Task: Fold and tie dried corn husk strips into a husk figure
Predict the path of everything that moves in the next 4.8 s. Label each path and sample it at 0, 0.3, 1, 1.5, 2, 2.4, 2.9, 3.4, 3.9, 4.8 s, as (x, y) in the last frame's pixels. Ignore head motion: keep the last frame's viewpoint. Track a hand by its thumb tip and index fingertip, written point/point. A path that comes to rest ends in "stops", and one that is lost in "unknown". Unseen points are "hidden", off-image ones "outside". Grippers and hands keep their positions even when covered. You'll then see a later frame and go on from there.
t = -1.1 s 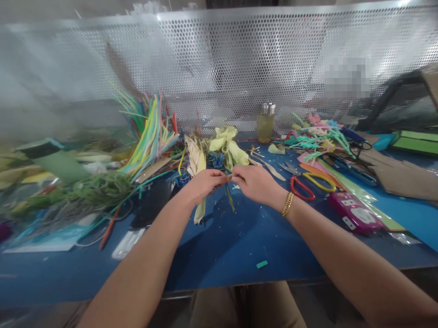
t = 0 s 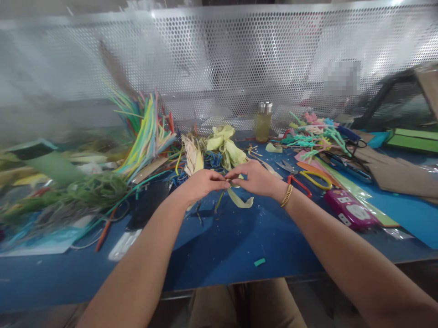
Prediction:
pale green knotted corn husk strips: (229, 186) (229, 187) (227, 194) (227, 186) (225, 179) (227, 176) (229, 166) (227, 168) (226, 173) (237, 187)
left hand: (232, 185)/(229, 188) (233, 188)/(229, 187) (230, 194)/(227, 195) (228, 186)/(228, 186) (222, 182)/(225, 173) (222, 172)/(222, 162) (227, 170)/(224, 160) (228, 166)/(228, 169) (228, 169)/(229, 171) (241, 183)/(238, 184)
right hand: (234, 181)/(227, 179) (236, 176)/(231, 181) (230, 181)/(235, 183) (232, 174)/(232, 170) (229, 179)/(232, 179) (229, 176)/(230, 179) (234, 166)/(233, 169) (230, 169)/(232, 173) (232, 169)/(232, 172) (232, 164)/(237, 169)

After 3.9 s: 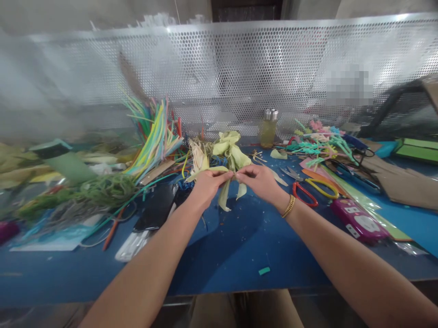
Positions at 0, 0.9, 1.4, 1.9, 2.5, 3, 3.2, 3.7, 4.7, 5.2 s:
pale green knotted corn husk strips: (232, 178) (242, 192) (237, 183) (236, 183) (237, 186) (239, 184) (236, 178) (234, 179) (232, 176) (237, 175)
left hand: (234, 174)/(234, 177) (247, 189)/(244, 190) (240, 182)/(238, 181) (241, 183)/(237, 183) (239, 185)/(233, 187) (242, 185)/(237, 185) (237, 179)/(234, 177) (235, 182)/(234, 176) (235, 176)/(233, 172) (239, 179)/(238, 177)
right hand: (238, 174)/(238, 177) (238, 170)/(243, 175) (244, 181)/(246, 189) (240, 179)/(242, 180) (240, 179)/(242, 181) (242, 179)/(241, 177) (249, 178)/(243, 166) (263, 153)/(253, 149) (239, 178)/(229, 176) (240, 172)/(241, 173)

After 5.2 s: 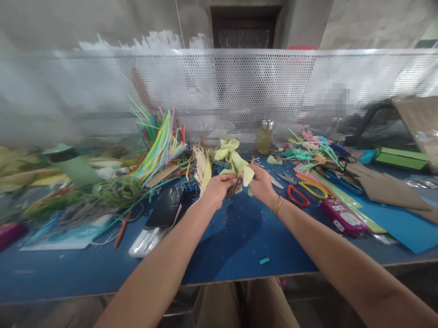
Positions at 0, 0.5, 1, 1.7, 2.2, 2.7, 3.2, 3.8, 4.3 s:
pale green knotted corn husk strips: (239, 178) (242, 178) (239, 176) (236, 176) (241, 178) (243, 184) (238, 183) (234, 183) (232, 184)
left hand: (240, 181)/(239, 179) (243, 180)/(241, 180) (244, 179)/(239, 181) (237, 174)/(234, 174) (242, 180)/(242, 178) (247, 184)/(246, 188) (241, 180)/(237, 181) (235, 181)/(235, 178) (231, 183)/(231, 180)
right hand: (242, 175)/(242, 176) (241, 174)/(246, 177) (238, 175)/(242, 176) (238, 179)/(237, 179) (246, 168)/(242, 176) (239, 176)/(244, 178) (242, 170)/(239, 183) (248, 177)/(253, 181) (254, 168)/(257, 170)

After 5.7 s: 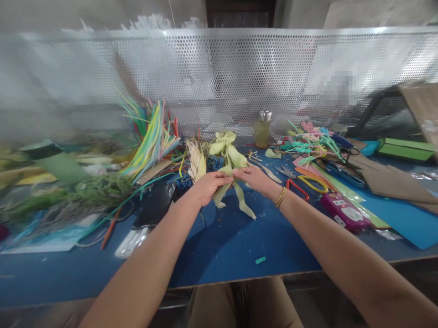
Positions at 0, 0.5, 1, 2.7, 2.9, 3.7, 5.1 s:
right hand: (232, 173)/(237, 183) (233, 173)/(239, 177) (236, 169)/(238, 181) (236, 180)/(239, 182) (236, 183)/(236, 183) (238, 184)/(236, 185) (235, 169)/(236, 169)

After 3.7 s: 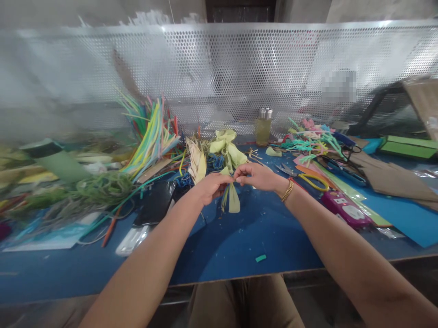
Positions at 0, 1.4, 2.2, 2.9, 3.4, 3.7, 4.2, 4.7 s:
pale green knotted corn husk strips: (232, 182) (232, 171) (233, 170) (233, 167) (225, 164) (223, 165) (224, 164) (227, 164)
left hand: (235, 182)/(231, 182) (232, 170)/(226, 173) (234, 171)/(231, 176) (234, 168)/(231, 172) (224, 161)/(223, 164) stops
right hand: (238, 182)/(236, 183) (235, 167)/(236, 167) (234, 167)/(234, 167) (236, 165)/(238, 167) (232, 170)/(231, 170) (234, 184)/(226, 173) (221, 182)/(234, 173) (233, 172)/(233, 171)

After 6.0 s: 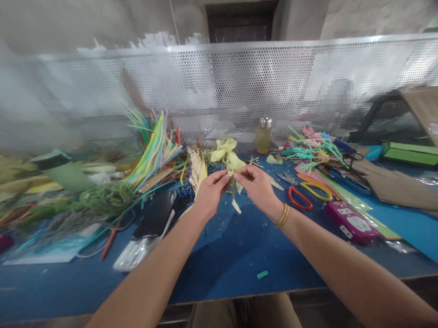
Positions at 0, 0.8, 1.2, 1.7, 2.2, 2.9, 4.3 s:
right hand: (236, 176)/(238, 180) (234, 177)/(238, 179) (235, 177)/(235, 179) (236, 177)/(236, 181) (237, 176)/(237, 179) (237, 176)/(240, 179) (230, 182)/(228, 183)

